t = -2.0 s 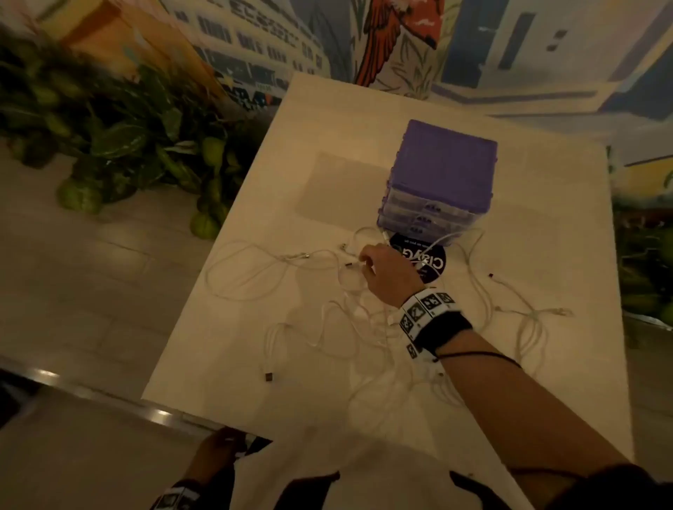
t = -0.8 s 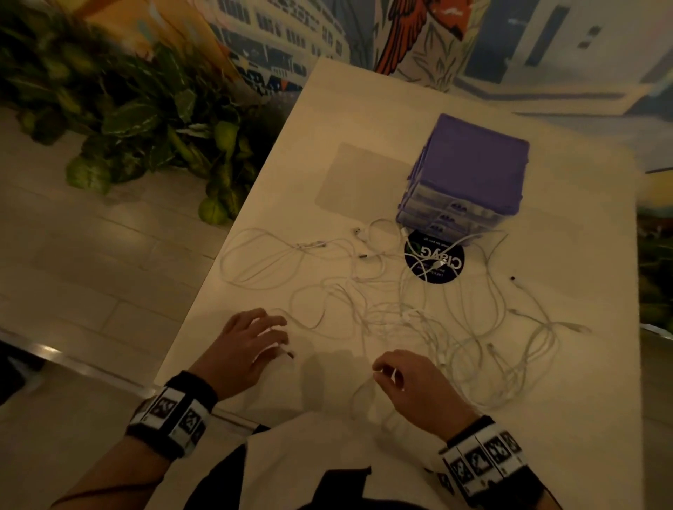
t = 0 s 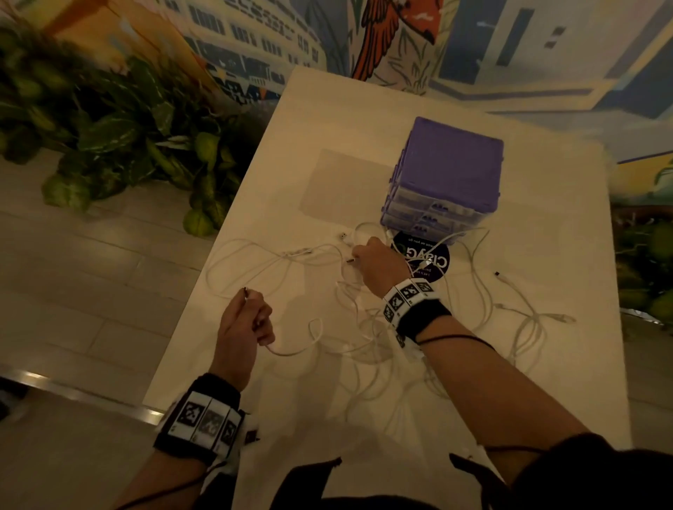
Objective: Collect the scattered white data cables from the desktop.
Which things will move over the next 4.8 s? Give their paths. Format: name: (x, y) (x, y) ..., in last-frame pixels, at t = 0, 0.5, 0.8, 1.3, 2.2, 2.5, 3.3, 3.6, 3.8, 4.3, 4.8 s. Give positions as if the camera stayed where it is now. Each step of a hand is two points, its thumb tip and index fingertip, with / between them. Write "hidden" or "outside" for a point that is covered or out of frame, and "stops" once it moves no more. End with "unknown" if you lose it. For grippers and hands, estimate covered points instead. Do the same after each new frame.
bunch of white data cables: (357, 315) (353, 309) (386, 302) (360, 303) (363, 303) (400, 314) (384, 317) (385, 323) (388, 324) (391, 306) (417, 316)
left hand: (257, 293)/(258, 311) (303, 259)/(315, 270) (327, 256)/(333, 267) (283, 267)/(291, 282) (304, 262)/(304, 273) (328, 254)/(334, 271) (327, 274)/(330, 292) (323, 281)/(330, 282) (327, 273)/(336, 279) (380, 262)/(371, 269) (358, 262)/(360, 275)
right hand: (363, 262)/(356, 255) (344, 255)/(346, 245) (334, 277)/(329, 270) (375, 258)/(371, 258) (369, 249)/(372, 244) (340, 303)/(343, 304) (411, 260)/(405, 260) (411, 255)/(416, 259) (412, 254)/(408, 261) (397, 296)/(392, 292) (373, 350)/(373, 330)

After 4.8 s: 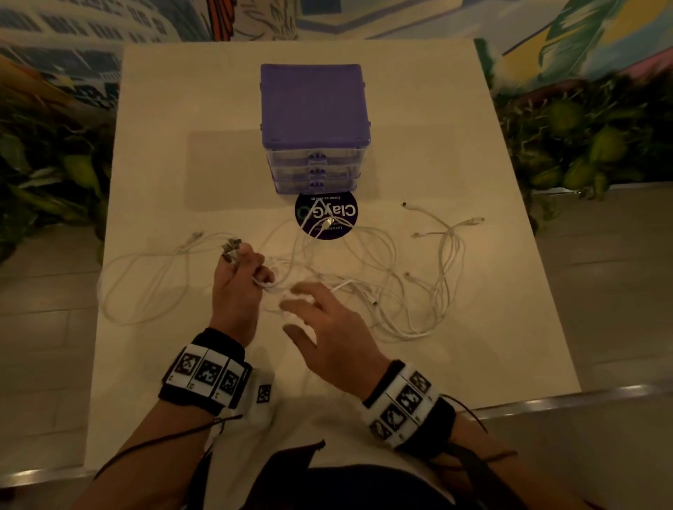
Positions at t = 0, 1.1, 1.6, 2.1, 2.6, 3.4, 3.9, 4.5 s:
bunch of white data cables: (326, 276) (319, 287) (325, 288) (326, 286) (326, 274) (318, 284) (308, 287) (297, 295)
left hand: (247, 244)/(251, 257) (233, 248)/(241, 263) (243, 249)/(248, 264) (259, 247)/(262, 257) (304, 261)/(316, 268) (314, 283)/(315, 287) (271, 274)/(281, 284) (272, 274)/(271, 280)
right hand: (288, 327)/(282, 307) (374, 316)/(370, 312) (351, 314)/(356, 312) (368, 303)/(363, 298) (315, 280)/(316, 267) (325, 283)/(323, 277) (315, 232)/(326, 244) (299, 204)/(291, 194)

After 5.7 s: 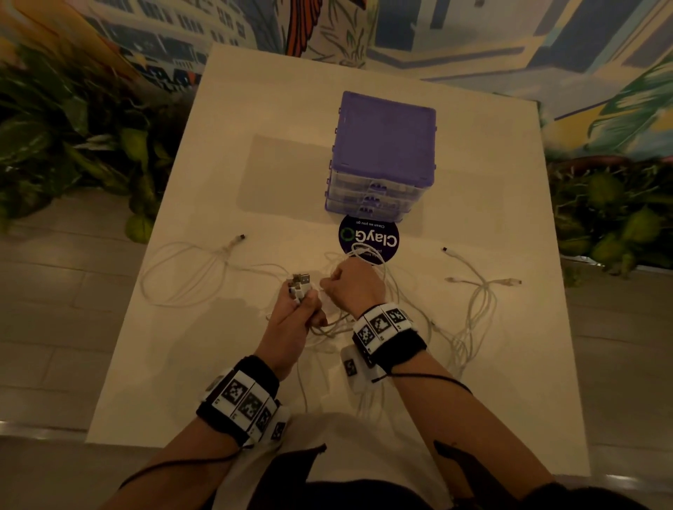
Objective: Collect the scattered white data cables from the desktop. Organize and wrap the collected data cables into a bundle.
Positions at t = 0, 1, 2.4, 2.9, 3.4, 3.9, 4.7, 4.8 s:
bunch of white data cables: (336, 315) (349, 307) (366, 283) (367, 306) (387, 319) (383, 323) (412, 317) (404, 317)
left hand: (310, 292)/(311, 295) (317, 248)/(321, 268) (250, 218)/(260, 238) (245, 233)/(253, 249) (261, 252)/(223, 238) (365, 321)/(351, 309) (344, 299)/(307, 316) (343, 298)/(307, 315)
right hand: (322, 282)/(337, 286) (347, 314)/(349, 313) (383, 332)/(418, 225) (359, 311)/(373, 318) (356, 310)/(360, 310) (376, 324)/(379, 324) (434, 329)/(448, 288) (383, 343)/(398, 291)

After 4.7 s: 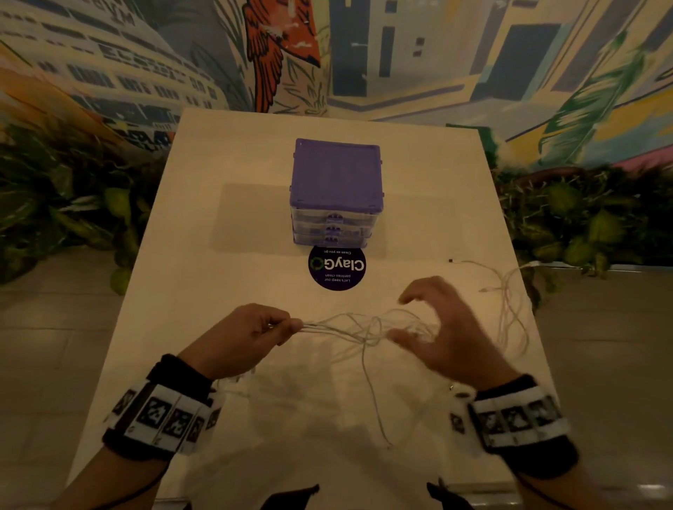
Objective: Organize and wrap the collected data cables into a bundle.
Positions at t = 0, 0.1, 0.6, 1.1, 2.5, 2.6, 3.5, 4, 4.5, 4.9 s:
bunch of white data cables: (368, 331) (361, 333) (336, 337) (350, 335) (362, 359) (360, 361) (365, 350) (376, 350) (380, 349) (360, 347)
left hand: (302, 321)/(272, 341) (301, 321)/(271, 341) (276, 340)/(251, 355) (354, 337)/(340, 320) (346, 357)/(325, 361) (346, 359)/(328, 360) (340, 356)/(321, 365) (326, 360)/(310, 370) (319, 361)/(328, 355) (322, 353)/(330, 352)
right hand: (389, 341)/(400, 302) (345, 360)/(356, 309) (340, 340)/(354, 343) (333, 335)/(334, 332) (369, 328)/(344, 313) (356, 345)/(343, 339) (399, 347)/(378, 310) (436, 277)/(426, 283) (478, 309)/(478, 287) (368, 365)/(373, 347)

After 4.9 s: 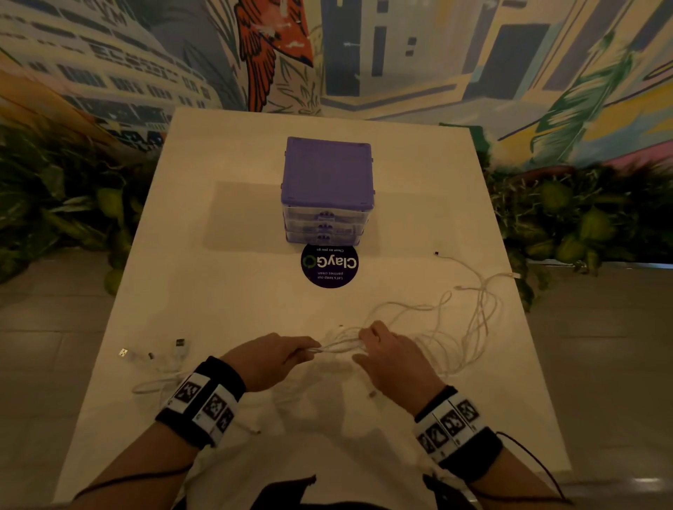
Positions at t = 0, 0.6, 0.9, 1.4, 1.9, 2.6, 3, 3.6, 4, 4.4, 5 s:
bunch of white data cables: (352, 343) (363, 343) (332, 352) (368, 328) (379, 340) (354, 305) (379, 299) (342, 339) (344, 325) (328, 337) (328, 283)
left hand: (314, 350)/(322, 348) (314, 350)/(307, 364) (320, 350)/(310, 362) (264, 343)/(250, 359) (315, 342)/(313, 352) (301, 331)/(269, 341) (322, 318)/(292, 340) (310, 342)/(281, 354) (322, 329)/(299, 341) (336, 342)/(325, 364) (287, 253)/(326, 280)
right hand: (360, 361)/(365, 343) (430, 287)/(436, 258) (316, 362)/(332, 359) (494, 320)/(515, 325) (302, 368)/(311, 317) (415, 290)/(408, 299) (470, 272)/(465, 281) (365, 342)/(378, 343) (377, 315)/(375, 308) (340, 334)/(353, 335) (350, 300)/(350, 282)

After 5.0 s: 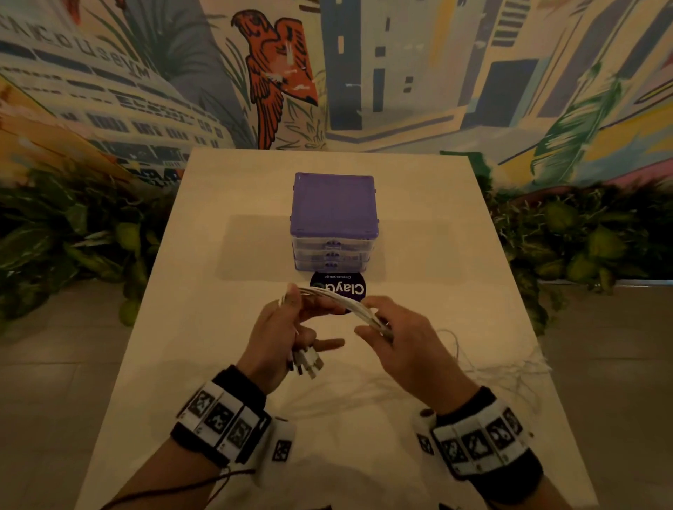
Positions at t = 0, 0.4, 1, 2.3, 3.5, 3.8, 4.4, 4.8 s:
bunch of white data cables: (336, 310) (325, 334) (333, 336) (312, 337) (326, 337) (322, 328) (301, 322) (323, 333)
left hand: (296, 282)/(334, 308) (286, 286)/(317, 295) (326, 299)/(347, 327) (288, 284)/(314, 298) (324, 305)/(356, 319) (304, 294)/(334, 286) (277, 279)/(289, 271) (332, 285)/(335, 300)
right hand: (358, 327)/(357, 309) (342, 343)/(344, 341) (345, 330)/(339, 321) (343, 363)/(351, 358) (358, 308)/(351, 306) (344, 335)/(348, 341) (350, 365)/(361, 368) (345, 348)/(354, 350)

